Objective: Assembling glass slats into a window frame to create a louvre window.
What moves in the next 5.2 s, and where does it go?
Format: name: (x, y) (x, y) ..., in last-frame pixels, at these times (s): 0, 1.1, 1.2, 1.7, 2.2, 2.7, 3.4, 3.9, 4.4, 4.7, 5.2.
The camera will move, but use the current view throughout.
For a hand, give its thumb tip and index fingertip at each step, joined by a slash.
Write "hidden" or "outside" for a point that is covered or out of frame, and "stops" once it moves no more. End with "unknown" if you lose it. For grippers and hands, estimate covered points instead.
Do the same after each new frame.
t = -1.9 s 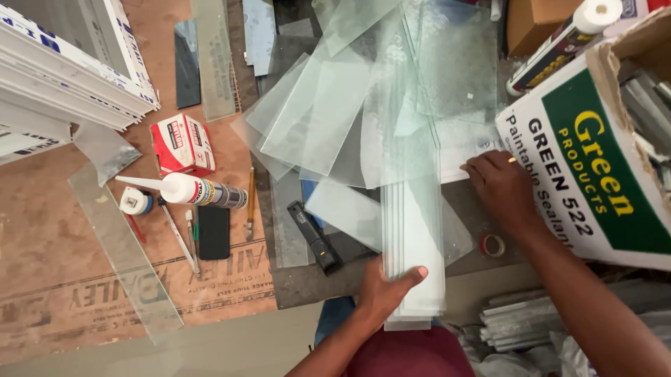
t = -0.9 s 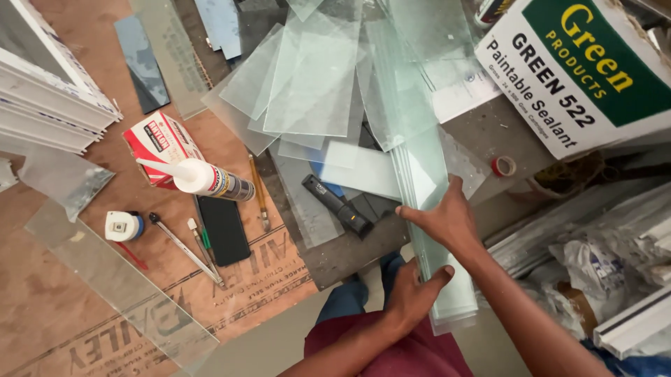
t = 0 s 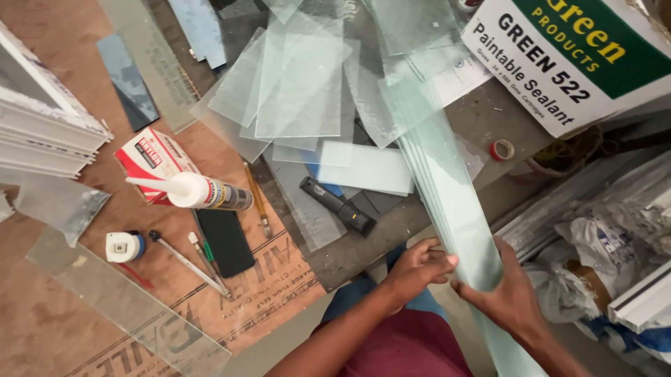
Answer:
stack of long frosted glass slats: (459, 225) (477, 293) (468, 281) (396, 271) (289, 367) outside outside outside outside outside outside
left hand: (454, 259)/(449, 243) (498, 297)/(507, 283) (485, 293)/(495, 274) (408, 337)/(417, 299) outside/(256, 372) outside outside outside outside outside outside
right hand: (455, 284)/(493, 238) outside (533, 368)/(524, 351) (511, 325)/(503, 290) (419, 341)/(393, 286) outside outside outside outside outside outside

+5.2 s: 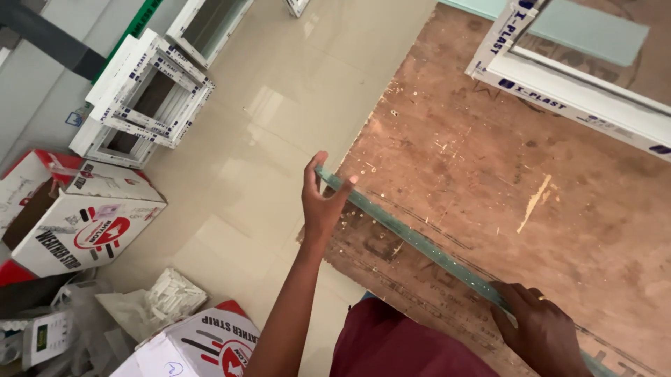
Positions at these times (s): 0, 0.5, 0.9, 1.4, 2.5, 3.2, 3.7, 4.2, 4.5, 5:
stack of long frosted glass slats: (453, 268) (451, 266) (449, 267) (460, 274) (435, 245) (443, 249) stops
left hand: (354, 179)/(321, 152) (355, 180)/(333, 161) (339, 182)/(324, 161) (334, 181)/(324, 163) (324, 167)/(320, 156) (346, 176)/(333, 160) stops
right hand: (492, 307)/(495, 281) (490, 307)/(497, 286) (482, 306)/(496, 287) (487, 304)/(496, 285) (486, 274)/(482, 264) (499, 283)/(500, 277) (507, 279)/(502, 275) (513, 283)/(507, 276) (517, 281)/(512, 275) (511, 282)/(511, 274)

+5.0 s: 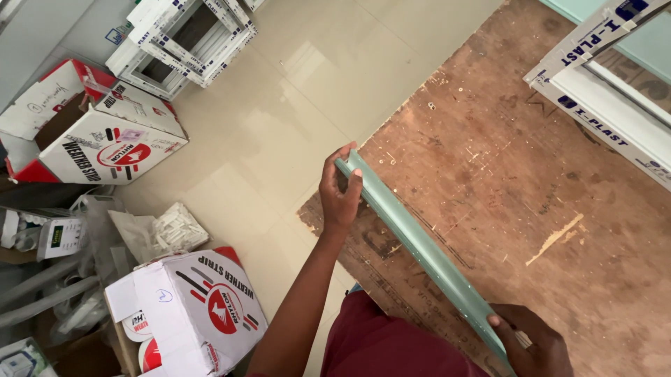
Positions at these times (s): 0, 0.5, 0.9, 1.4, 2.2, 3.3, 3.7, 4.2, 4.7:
stack of long frosted glass slats: (434, 270) (431, 273) (431, 275) (431, 277) (432, 275) (434, 273) (437, 269) (439, 270) (511, 217)
pair of frosted glass slats: hidden (446, 254) (480, 243) (554, 203) (535, 225) (541, 230) stops
left hand: (357, 171)/(348, 147) (359, 172)/(348, 148) (357, 174)/(348, 150) (357, 173)/(348, 149) (356, 173)/(346, 149) (355, 177)/(345, 151) (354, 177)/(347, 154) (353, 180)/(346, 154) (339, 186)/(325, 159)
right hand: (488, 316)/(491, 308) (490, 315)/(498, 301) (530, 305)/(536, 289) (598, 274)/(608, 269) (548, 289)/(556, 274) (475, 306)/(470, 293) (487, 289)/(487, 282) (502, 287)/(500, 285) (573, 279)/(580, 276)

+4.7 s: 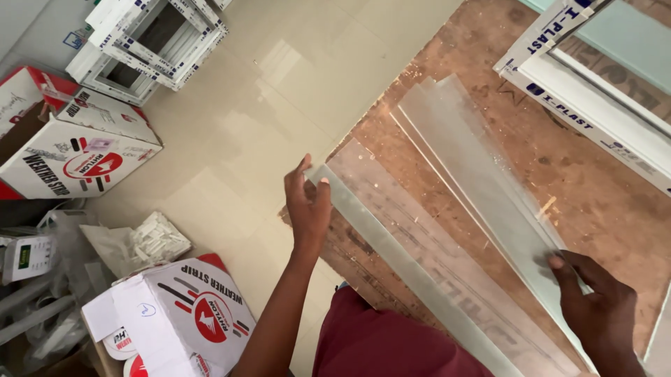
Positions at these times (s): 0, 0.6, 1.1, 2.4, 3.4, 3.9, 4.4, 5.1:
stack of long frosted glass slats: (493, 204) (458, 250) (419, 276) (412, 290) (418, 297) (413, 299) (412, 301) (403, 299)
left hand: (323, 182)/(308, 155) (316, 201)/(298, 187) (316, 209)/(309, 197) (319, 218)/(305, 200) (333, 215)/(314, 193) (337, 220)/(321, 195) (338, 219)/(321, 195) (347, 151)/(335, 143)
right hand: (553, 261)/(559, 258) (524, 310)/(533, 305) (470, 318)/(480, 314) (416, 341)/(442, 302) (451, 349)/(484, 321) outside outside (547, 374)/(567, 376)

